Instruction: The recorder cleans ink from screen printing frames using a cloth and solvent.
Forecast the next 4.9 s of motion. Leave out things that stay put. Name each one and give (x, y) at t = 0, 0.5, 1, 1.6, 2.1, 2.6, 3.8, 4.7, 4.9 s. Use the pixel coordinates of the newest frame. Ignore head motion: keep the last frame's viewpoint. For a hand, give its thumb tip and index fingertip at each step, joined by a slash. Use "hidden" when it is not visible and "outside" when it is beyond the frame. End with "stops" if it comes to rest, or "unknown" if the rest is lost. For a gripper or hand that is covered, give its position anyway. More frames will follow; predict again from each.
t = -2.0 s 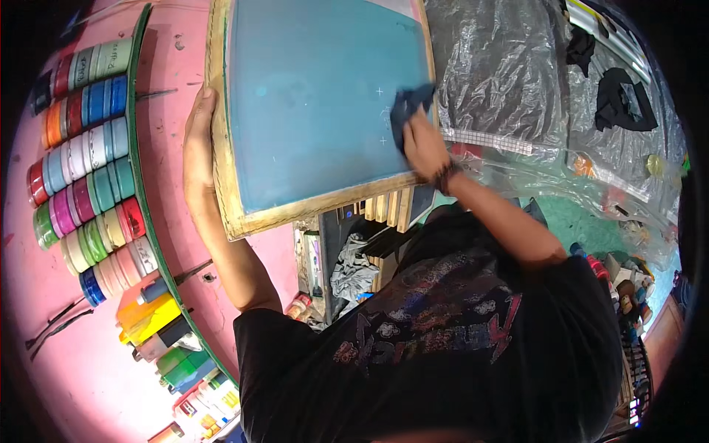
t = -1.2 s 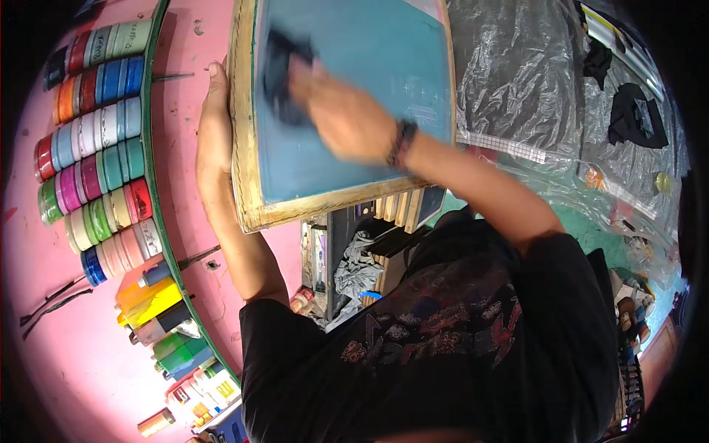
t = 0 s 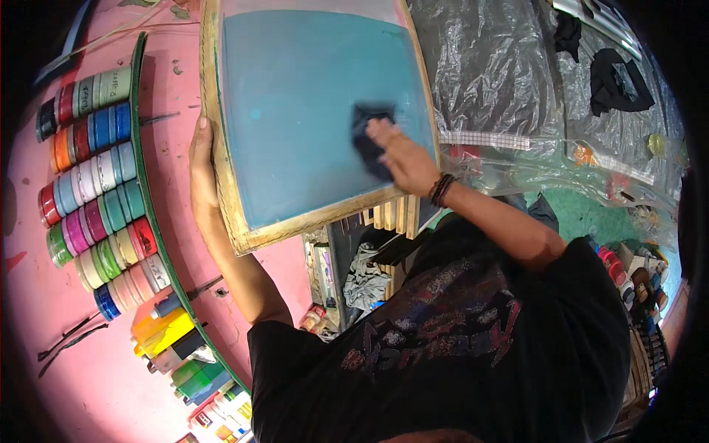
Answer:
dark navy wiping cloth: (373, 135) (328, 60) (413, 106) (426, 120) (374, 146) (390, 98) (394, 109) (385, 142) (397, 100)
right hand: (385, 156)/(372, 128) (340, 74)/(325, 54) (402, 128)/(405, 108) (421, 134)/(419, 112) (392, 162)/(383, 135) (386, 119)/(378, 95) (393, 130)/(390, 102) (396, 164)/(382, 140) (396, 125)/(393, 99)

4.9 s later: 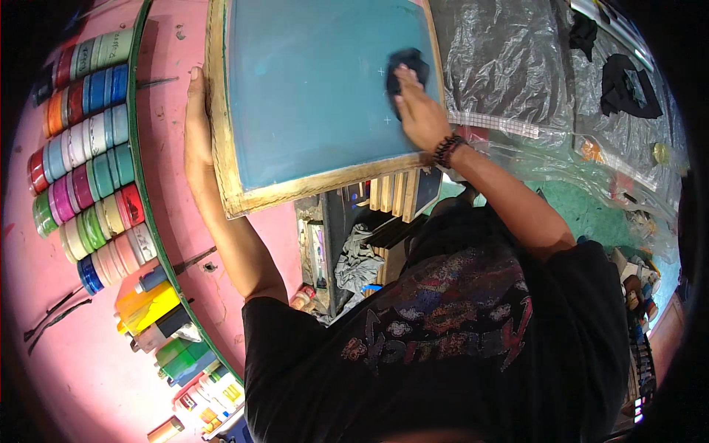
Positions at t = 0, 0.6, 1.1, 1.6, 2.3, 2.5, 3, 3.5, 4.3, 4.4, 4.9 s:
wooden screen printing frame with blue mesh: (326, 61) (327, 63) (333, 69) (354, 106) (512, 28) (515, 29) (500, 49) (483, 44) (483, 59) (480, 58) (476, 69)
dark navy wiping cloth: (405, 75) (414, 113) (446, 108) (530, 31) hidden hidden (630, 99) (592, 94) (613, 96) (615, 97) (510, 108)
left hand: (197, 67)/(233, 59) (194, 73)/(230, 64) (200, 51)/(241, 42) outside (449, 131)/(454, 136) (447, 131)/(445, 137) (398, 126)/(387, 124) (394, 126)/(380, 127) (394, 128)/(376, 131) (389, 132)/(375, 132) (384, 130)/(378, 130)
right hand: (403, 100)/(400, 74) (410, 137)/(404, 112) (454, 101)/(454, 101) (574, 28)/(541, 6) unknown

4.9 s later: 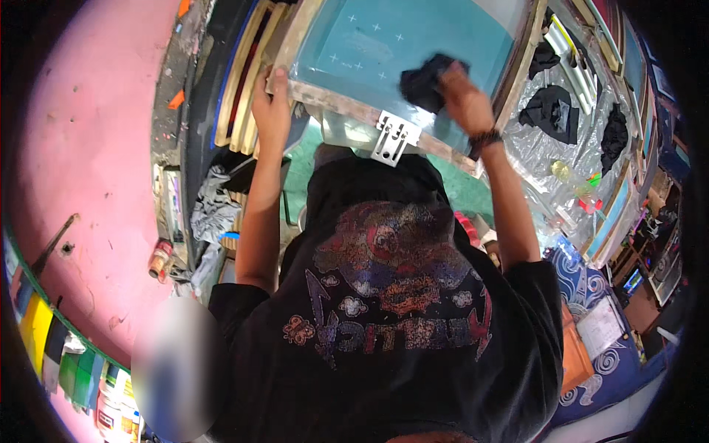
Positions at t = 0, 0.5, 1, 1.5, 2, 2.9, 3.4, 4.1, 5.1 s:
wooden screen printing frame with blue mesh: (419, 39) (425, 46) (422, 44) (405, 39) (408, 35) (404, 37) (397, 33) (418, 33) (418, 22)
dark navy wiping cloth: (430, 84) (456, 93) (385, 42) (348, 69) (349, 66) (367, 28) (366, 51) (452, 41) (529, 118)
left hand: (282, 70)/(271, 67) (284, 67)/(280, 64) (288, 66)/(276, 55) (286, 72)/(272, 62) (286, 70)/(274, 62) (282, 68)/(267, 58) (282, 70)/(265, 60) (278, 72)/(264, 65) (253, 84)/(243, 76)
right hand: (445, 87)/(442, 73) (471, 106)/(459, 95) (395, 54)/(376, 38) (365, 62)/(343, 52) (367, 78)/(351, 66) (374, 50)/(361, 32) (384, 65)/(359, 54) (453, 64)/(447, 47) (544, 61)/(548, 71)

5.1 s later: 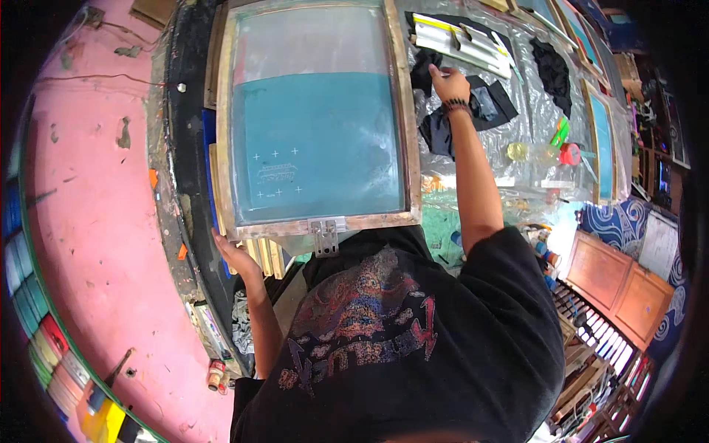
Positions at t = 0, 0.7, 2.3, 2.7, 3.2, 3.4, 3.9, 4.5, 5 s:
wooden screen printing frame with blue mesh: (316, 116) (277, 146) (302, 141) (304, 141) (292, 145) (291, 145) (288, 141) (294, 132) (287, 146)
black rag: (424, 71) (293, 211) (302, 218) (321, 194) (325, 192) (264, 135) (253, 177) (262, 116) (291, 162)
left hand: (223, 233)/(216, 227) (314, 182)/(315, 165) (221, 225)/(223, 220) (228, 216)/(233, 212) (228, 212)/(238, 211) (228, 209)/(239, 212) (228, 212)/(240, 215) (230, 209)/(241, 212) (229, 216)/(241, 217)
right hand: (431, 68)/(444, 72) (335, 177)/(331, 169) (360, 180)/(352, 162) (360, 181)/(345, 158) (368, 180)/(342, 185) (299, 127)/(279, 117) (283, 174)/(264, 167) (265, 122)/(255, 100) (305, 149)/(287, 123)

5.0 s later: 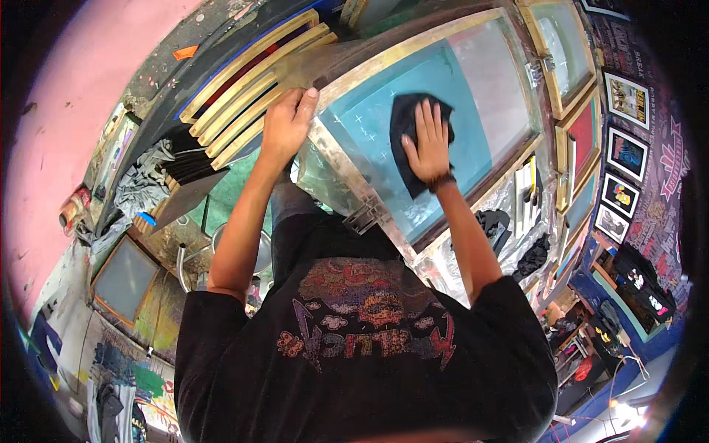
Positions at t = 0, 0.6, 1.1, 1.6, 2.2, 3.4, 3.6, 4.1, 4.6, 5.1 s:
black rag: (419, 138) (461, 125) (436, 141) (393, 157) (380, 157) (371, 128) (414, 105) (425, 106) (414, 100) (398, 104)
right hand: (409, 131)/(427, 102) (439, 114)/(461, 98) (425, 138)/(449, 120) (385, 176)/(400, 145) (377, 183)/(359, 160) (357, 131)/(362, 112) (399, 105)/(404, 77) (401, 92)/(410, 67) (390, 100)/(404, 77) (372, 113)/(382, 85)

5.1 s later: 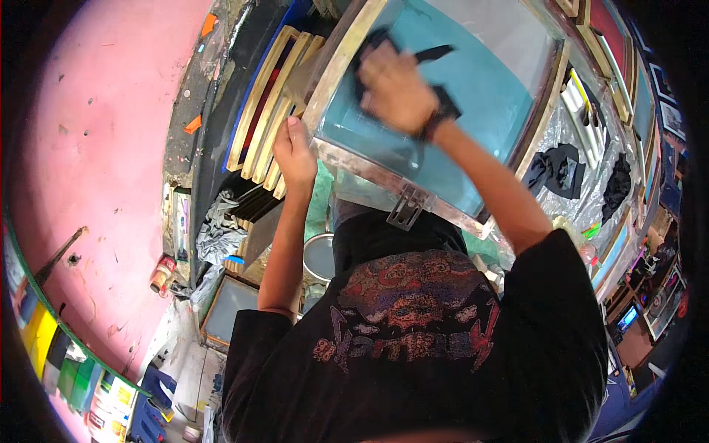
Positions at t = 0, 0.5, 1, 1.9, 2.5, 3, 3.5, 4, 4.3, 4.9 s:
wooden screen printing frame with blue mesh: (443, 94) (448, 94) (446, 89) (450, 89) (455, 79) (457, 88) (449, 94) (453, 91) (452, 96) (455, 82)
black rag: (393, 80) (374, 110) (400, 129) (502, 121) (442, 185) (350, 140) (498, 183) (443, 54) (392, 46) (516, 76)
left hand: (292, 117)/(305, 131) (293, 117)/(306, 125) (292, 117)/(307, 123) (297, 114)/(308, 118) (298, 112)/(307, 115) (292, 112)/(301, 109) (293, 117)/(301, 118) (301, 112)/(308, 121) (299, 115)/(308, 125) (301, 118)/(305, 111)
right hand: (373, 101)/(367, 71) (365, 127)/(353, 101) (402, 140)/(388, 109) (493, 105)/(523, 100) (445, 180)/(455, 197) (354, 129)/(356, 139) (502, 188)/(502, 177) (430, 76)/(438, 50) (391, 82)/(381, 55) (541, 74)/(538, 72)

